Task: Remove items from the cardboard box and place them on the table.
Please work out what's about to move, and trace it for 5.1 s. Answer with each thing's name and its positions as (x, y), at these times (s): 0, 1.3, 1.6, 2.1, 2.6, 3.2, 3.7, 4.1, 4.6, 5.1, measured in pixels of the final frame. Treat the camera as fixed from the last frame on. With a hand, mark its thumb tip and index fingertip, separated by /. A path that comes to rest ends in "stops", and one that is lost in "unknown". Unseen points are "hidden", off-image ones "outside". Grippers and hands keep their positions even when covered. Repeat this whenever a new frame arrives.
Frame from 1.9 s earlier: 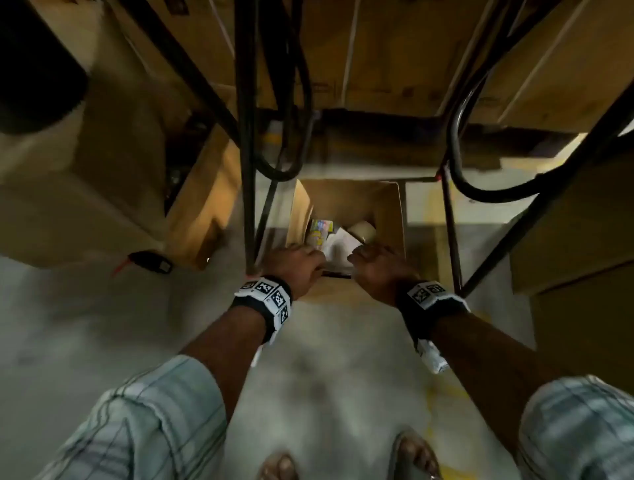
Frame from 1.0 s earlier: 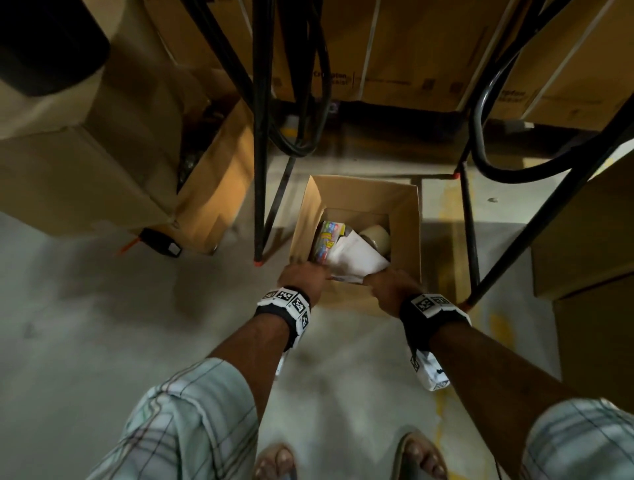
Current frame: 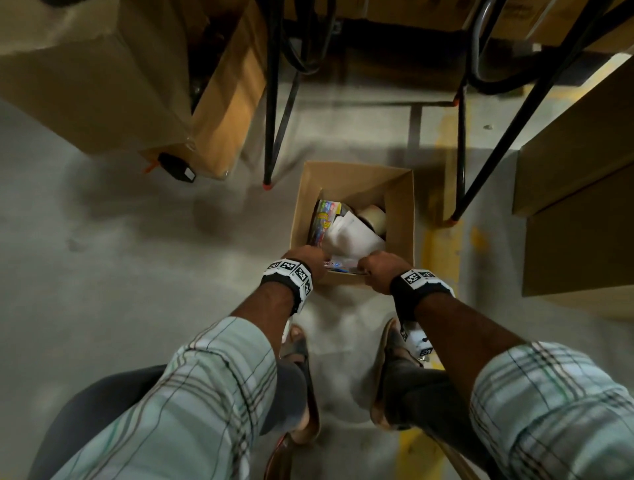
clear plastic packet of pens: (343, 265) (354, 222) (369, 165) (490, 89) hidden outside outside outside outside outside
left hand: (325, 268)/(329, 261) (325, 205)/(329, 199) (336, 133)/(342, 131) outside unknown
right hand: (366, 279)/(359, 268) (370, 211)/(367, 202) (397, 150)/(393, 143) outside unknown

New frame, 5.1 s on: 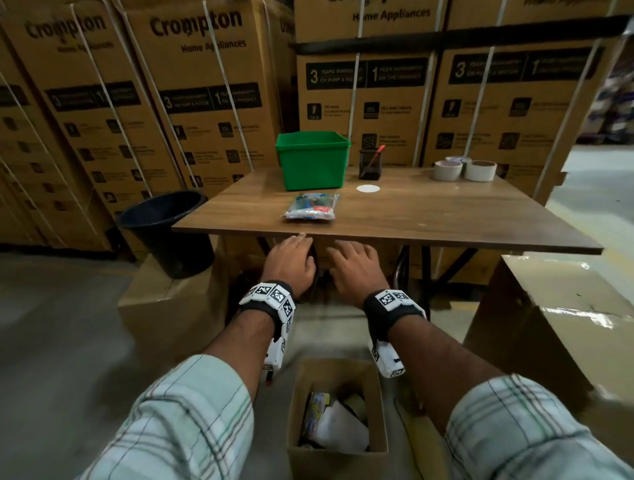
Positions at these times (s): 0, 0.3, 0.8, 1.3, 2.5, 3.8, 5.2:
stack of white paper: (341, 428) (341, 428) (341, 428) (341, 428) (338, 442) (338, 303) (342, 246)
left hand: (311, 257)/(309, 235) (324, 318)/(322, 293) (307, 368)/(307, 362) (323, 381)/(323, 383) (319, 408)/(319, 407) (326, 306)/(318, 298) (326, 246)/(316, 233)
right hand: (333, 273)/(328, 249) (352, 327)/(345, 297) (341, 375)/(336, 351) (336, 394)/(335, 396) (329, 415)/(326, 405) (353, 275)/(351, 269) (364, 277)/(370, 235)

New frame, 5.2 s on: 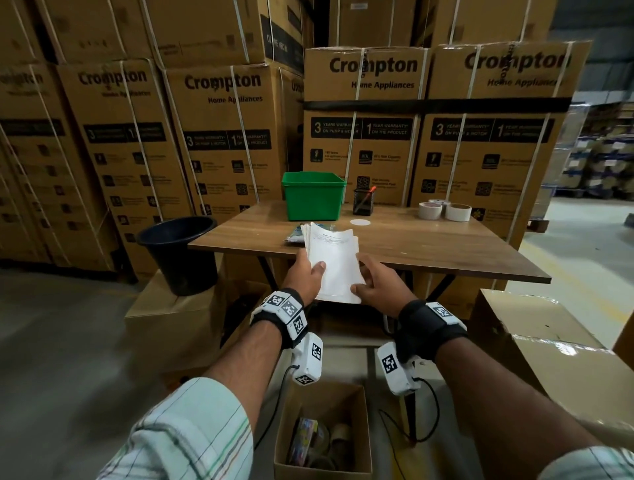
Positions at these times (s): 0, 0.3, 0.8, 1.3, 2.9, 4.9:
stack of white paper: (334, 262) (334, 262) (347, 251) (367, 239) (368, 244) (368, 244)
left hand: (321, 260)/(313, 251) (323, 262)/(315, 255) (341, 252)/(331, 246) (364, 249)/(362, 239) (302, 369)/(303, 374) (297, 408)/(304, 410)
right hand: (351, 286)/(357, 254) (345, 286)/(356, 256) (363, 286)/(356, 253) (377, 254)/(371, 245) (332, 382)/(335, 388) unknown

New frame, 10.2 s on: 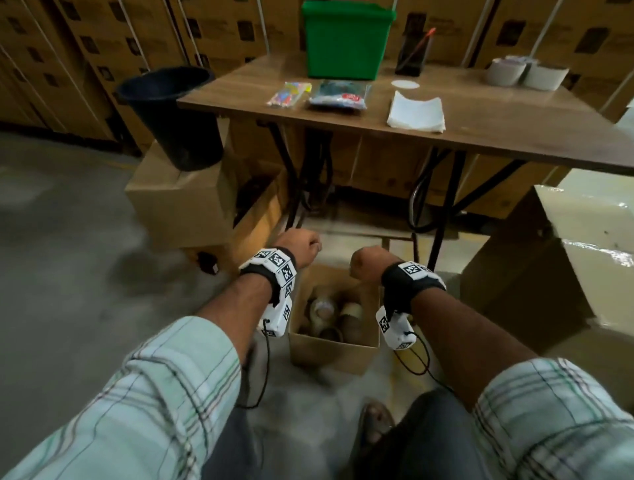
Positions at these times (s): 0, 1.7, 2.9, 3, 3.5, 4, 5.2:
clear tape roll: (322, 311) hidden (324, 306) (326, 299) (340, 255) (398, 195) (527, 103)
tan tape roll: (351, 313) (345, 309) (348, 301) (348, 296) (374, 259) (461, 190) (574, 112)
right hand: (353, 272)/(356, 276) (337, 303)/(342, 305) (347, 292)/(354, 291) (348, 286)/(354, 288) (375, 251)/(381, 250) (475, 177)/(471, 173) (553, 130)/(566, 106)

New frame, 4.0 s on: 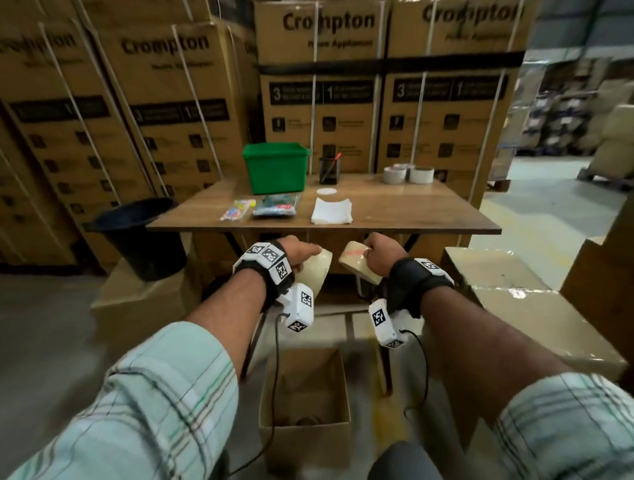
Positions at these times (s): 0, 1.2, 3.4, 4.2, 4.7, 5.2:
clear tape roll: (314, 271) (394, 200) hidden hidden hidden (380, 204)
tan tape roll: (360, 261) (425, 202) hidden hidden hidden (418, 205)
whitish tape roll: (309, 422) (309, 422) (309, 422) (307, 388) (306, 364) (315, 312)
left hand: (317, 251)/(303, 268) (393, 200)/(393, 194) unknown
right hand: (368, 251)/(367, 248) (421, 212)/(423, 196) unknown

